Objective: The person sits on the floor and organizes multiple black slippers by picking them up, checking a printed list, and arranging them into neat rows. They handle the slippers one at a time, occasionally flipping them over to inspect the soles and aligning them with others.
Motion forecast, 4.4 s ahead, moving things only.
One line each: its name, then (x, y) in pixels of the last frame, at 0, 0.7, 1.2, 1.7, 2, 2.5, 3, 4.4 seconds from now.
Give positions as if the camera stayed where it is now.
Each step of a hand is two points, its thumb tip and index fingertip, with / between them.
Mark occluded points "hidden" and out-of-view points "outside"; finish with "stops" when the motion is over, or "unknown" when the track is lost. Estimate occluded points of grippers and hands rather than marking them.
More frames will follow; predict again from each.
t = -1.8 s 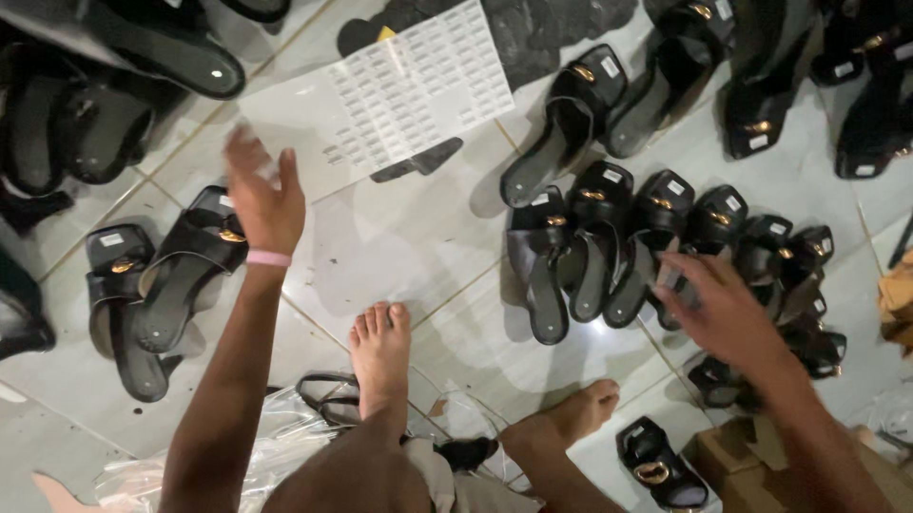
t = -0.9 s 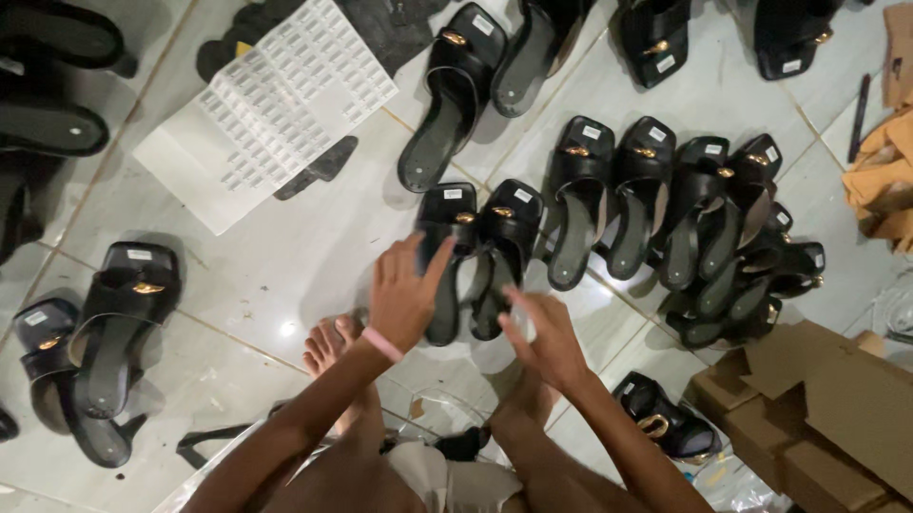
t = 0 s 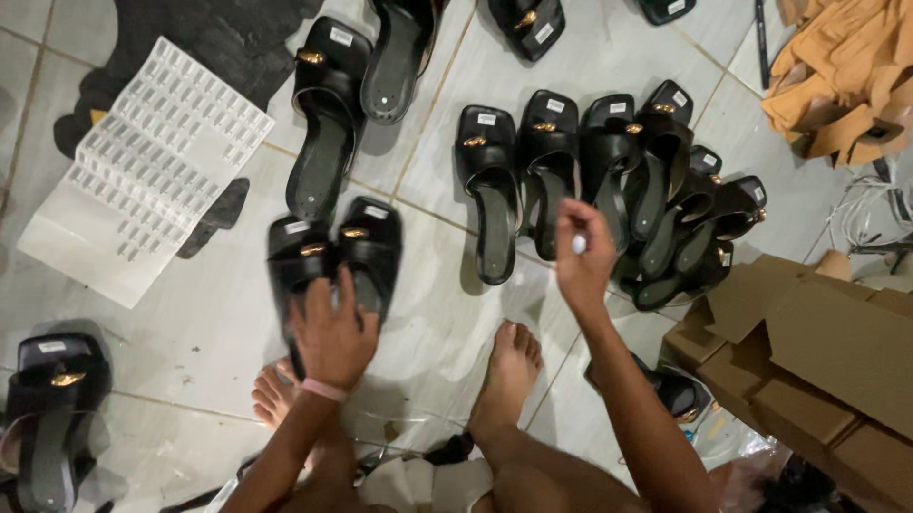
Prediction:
black slipper with gold ornament: (301, 288) (258, 295) stops
black slipper with gold ornament: (368, 271) (330, 266) (330, 274) stops
black slipper with gold ornament: (488, 192) (488, 192) (488, 192) (488, 192) (481, 189) (422, 133) (427, 152) (427, 152)
black slipper with gold ornament: (549, 168) (549, 168) (549, 168) (549, 168) (540, 174) (479, 144) (482, 132) (482, 132)
black slipper with gold ornament: (609, 164) (609, 164) (609, 164) (609, 164) (600, 173) (565, 205) (577, 208) (577, 208)
black slipper with gold ornament: (656, 154) (656, 154) (656, 154) (656, 154) (655, 144) (620, 177) (628, 198) (628, 198)
black slipper with gold ornament: (720, 221) (720, 221) (720, 221) (720, 221) (720, 221) (720, 221) (720, 221) (680, 203)
black slipper with gold ornament: (685, 278) (685, 278) (685, 278) (685, 278) (685, 278) (685, 278) (666, 286) (732, 235)
left hand: (364, 309)/(341, 267) (359, 313)/(351, 294) (401, 323)/(417, 294) (547, 247)/(533, 205) (539, 245)/(519, 197) (462, 167)/(417, 117) (602, 294)/(608, 257) (616, 239)/(628, 201)
right hand: (561, 221)/(564, 206) (517, 234)/(533, 201) (688, 248)/(702, 230) (622, 203)/(650, 181) (589, 178)/(612, 129) (550, 203)/(570, 160) (661, 288)/(692, 281) (671, 264)/(699, 254)

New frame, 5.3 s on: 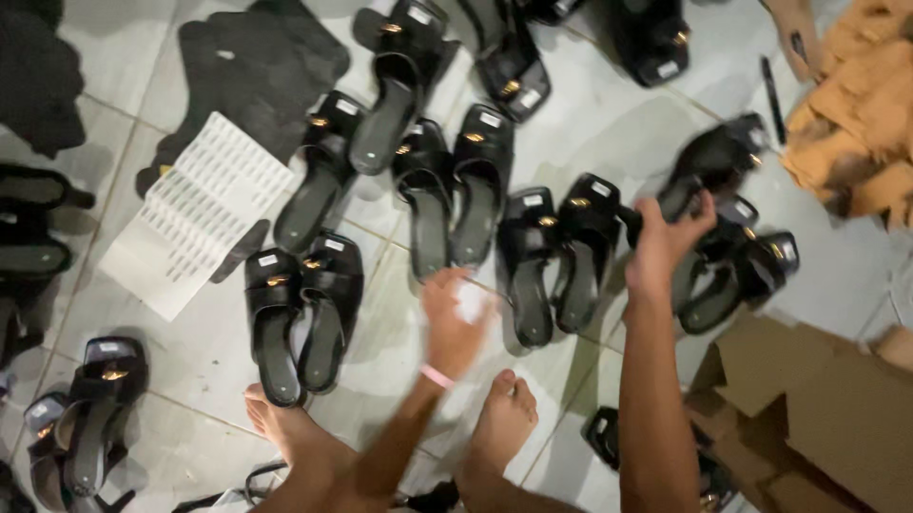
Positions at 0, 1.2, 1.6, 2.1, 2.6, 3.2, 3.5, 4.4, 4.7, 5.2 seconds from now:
black slipper with gold ornament: (706, 168) (488, 343) (474, 326) hidden hidden hidden hidden hidden hidden hidden
black slipper with gold ornament: (47, 449) (47, 449) (47, 449) (47, 449) (64, 443) (118, 406) (131, 403) (62, 451) (66, 465) (66, 465)
black slipper with gold ornament: (103, 413) (103, 413) (103, 413) (147, 369) (206, 339) (179, 349) (168, 356) (124, 409) (92, 412) outside
black slipper with gold ornament: hidden hidden hidden outside outside outside outside outside outside (131, 355)
left hand: (485, 294)/(460, 269) (266, 189)/(263, 188) outside (182, 404)/(115, 397) (128, 438)/(56, 467) (128, 428)/(117, 418) (138, 429)/(127, 419) (112, 432)/(68, 443) (166, 404)/(100, 404) (155, 392)/(84, 408)
right hand: (643, 199)/(704, 187) (488, 395)/(518, 349) (512, 321)/(493, 285) (275, 327)/(262, 302) (235, 308)/(217, 274) (230, 330)/(226, 302) (230, 352)/(225, 311) (135, 283)/(127, 228) (114, 263)/(117, 208) (181, 305)/(179, 272)

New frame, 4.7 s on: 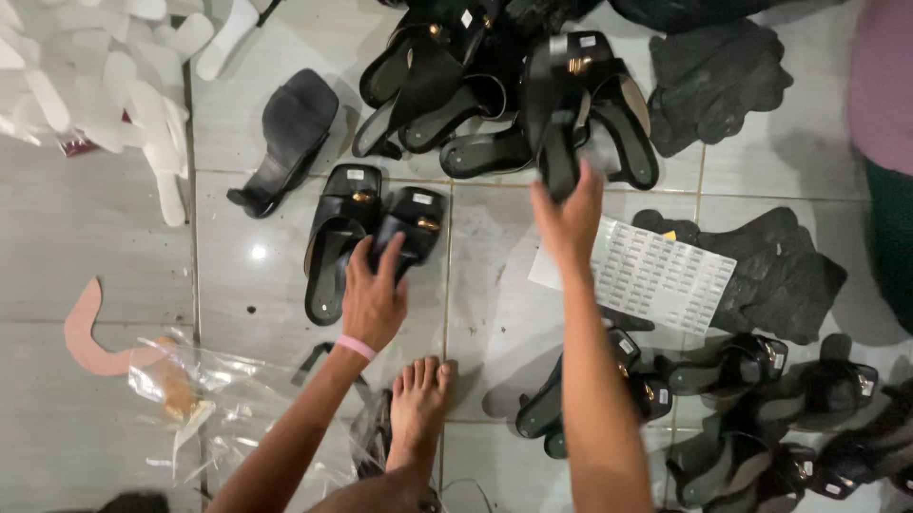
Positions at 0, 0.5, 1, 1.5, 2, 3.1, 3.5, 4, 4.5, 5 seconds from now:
black slipper with gold ornament: (401, 245) (385, 225) stops
black slipper with gold ornament: (555, 121) (471, 256) (560, 226) (651, 118) stops
black slipper with gold ornament: (616, 111) (616, 111) (661, 122) (701, 126) stops
black slipper with gold ornament: (499, 150) (499, 150) (499, 150) (499, 150) (515, 142) (560, 144) stops
black slipper with gold ornament: (459, 110) (459, 110) (459, 110) (459, 110) (479, 96) (513, 123) stops
black slipper with gold ornament: (411, 97) (411, 97) (411, 97) (411, 97) (411, 97) (455, 83) (481, 72) (525, 316) (509, 310) (504, 317)
black slipper with gold ornament: (414, 57) (414, 57) (414, 57) (414, 57) (414, 57) (414, 57) (423, 16) (452, 294) (446, 285) (446, 285)
black slipper with gold ornament: (288, 143) (288, 143) (288, 143) (288, 143) (288, 143) (288, 143) (288, 143) (288, 143) (288, 143) (273, 109)
left hand: (406, 282)/(394, 234) (432, 282)/(407, 241) (541, 296)/(514, 224) (602, 206)/(593, 150) (450, 158)/(417, 124) (455, 71)/(462, 15) (478, 49)/outside (515, 332)/(477, 258) (441, 253)/(436, 225) (226, 93)/(293, 101)
right hand: (533, 190)/(576, 168) (521, 268)/(548, 250) (640, 190)/(692, 173) (650, 198)/(697, 176) (503, 170)/(544, 169) (469, 219)/(495, 190) (445, 136)/(497, 118) (514, 337)/(522, 323) (504, 337)/(518, 325) (519, 322)/(557, 297)

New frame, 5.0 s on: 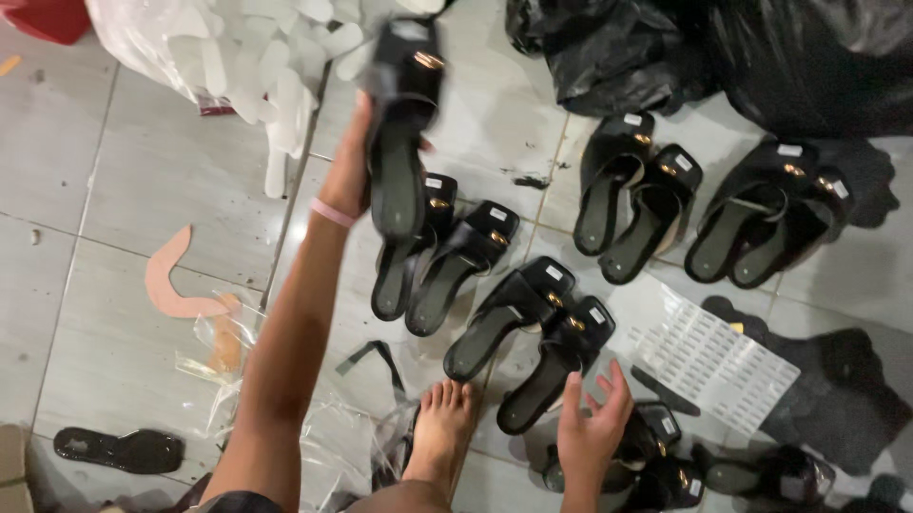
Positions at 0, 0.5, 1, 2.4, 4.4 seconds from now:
black slipper with gold ornament: (402, 125) (506, 191) (533, 193) outside (754, 426)
left hand: (370, 104)/(419, 122) (461, 156)/(519, 195) (527, 216)/(521, 195) outside/(573, 500) outside/(651, 512)
right hand: (568, 375)/(609, 360) (580, 366)/(602, 346) (559, 391)/(576, 368) outside unknown

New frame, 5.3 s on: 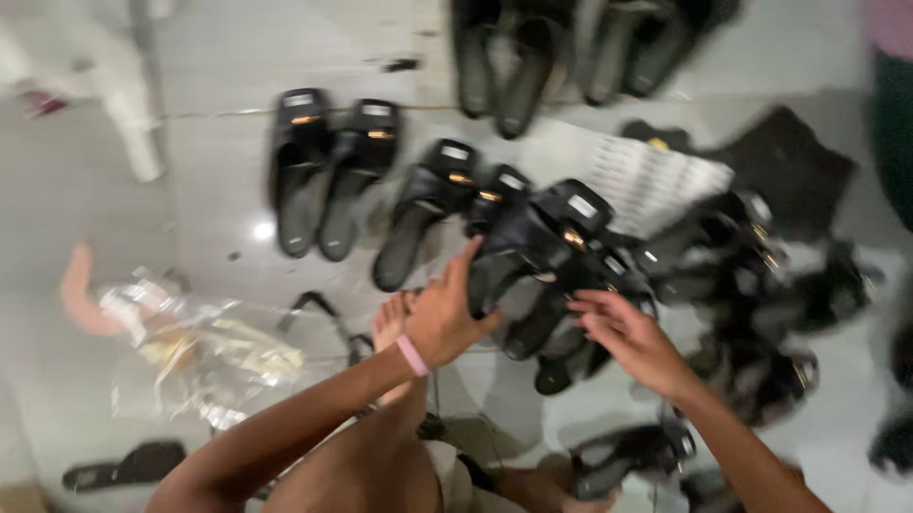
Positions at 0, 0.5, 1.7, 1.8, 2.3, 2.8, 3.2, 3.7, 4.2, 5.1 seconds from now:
black slipper with gold ornament: (539, 245) (610, 354) (835, 452) (834, 444) (809, 444) (788, 423) (823, 432) stops
black slipper with gold ornament: hidden hidden outside outside (834, 500) (815, 482) (828, 487) stops
black slipper with gold ornament: hidden hidden outside outside outside outside outside outside (874, 470) (392, 186)
left hand: (498, 315)/(475, 237) (541, 375)/(585, 288) (779, 462)/(822, 409) (780, 462)/(817, 407) (766, 420)/(792, 406) (735, 390)/(766, 384) (773, 412)/(801, 398) (736, 418)/(755, 411) (720, 463)/(762, 396) (377, 162)/(353, 164)
right hand: (594, 315)/(580, 296) (733, 447)/(734, 432) outside outside (812, 503)/(844, 496) (797, 487)/(815, 469) (841, 479)/(842, 468) outside (757, 424)/(807, 403) (657, 337)/(649, 310)

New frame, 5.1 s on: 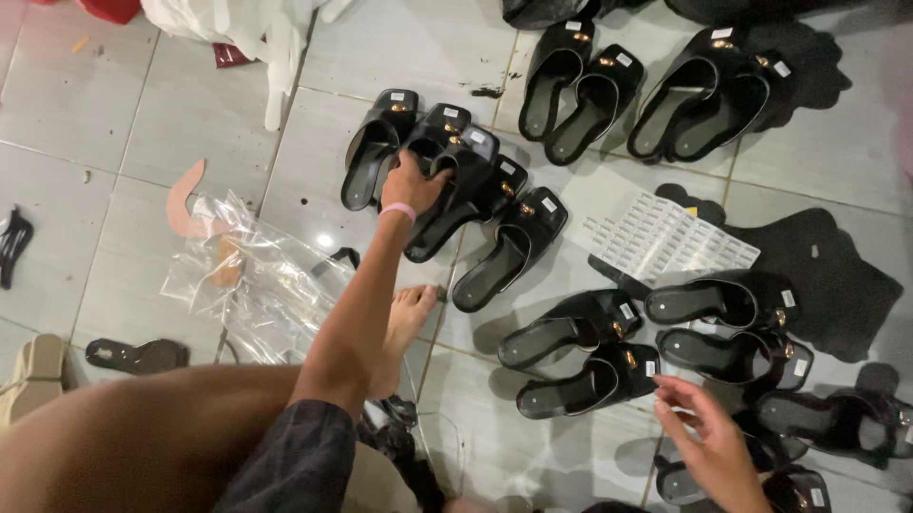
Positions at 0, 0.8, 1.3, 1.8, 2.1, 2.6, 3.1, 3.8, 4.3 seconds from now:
black slipper with gold ornament: outside outside outside outside outside outside outside outside (566, 477)
black slipper with gold ornament: (432, 143) (430, 159) hidden hidden hidden (469, 202) stops
black slipper with gold ornament: (449, 192) (472, 189) hidden hidden hidden (471, 200) stops
left hand: (445, 175)/(424, 173) (458, 179)/(443, 179) (580, 325)/(582, 307) (607, 456)/(611, 443) (576, 428)/(592, 413) (649, 492)/(669, 462) outside (566, 503)/(609, 510) (560, 441)/(581, 427)
right hand: (659, 410)/(658, 382) (666, 427)/(664, 400) outside outside outside outside outside outside outside

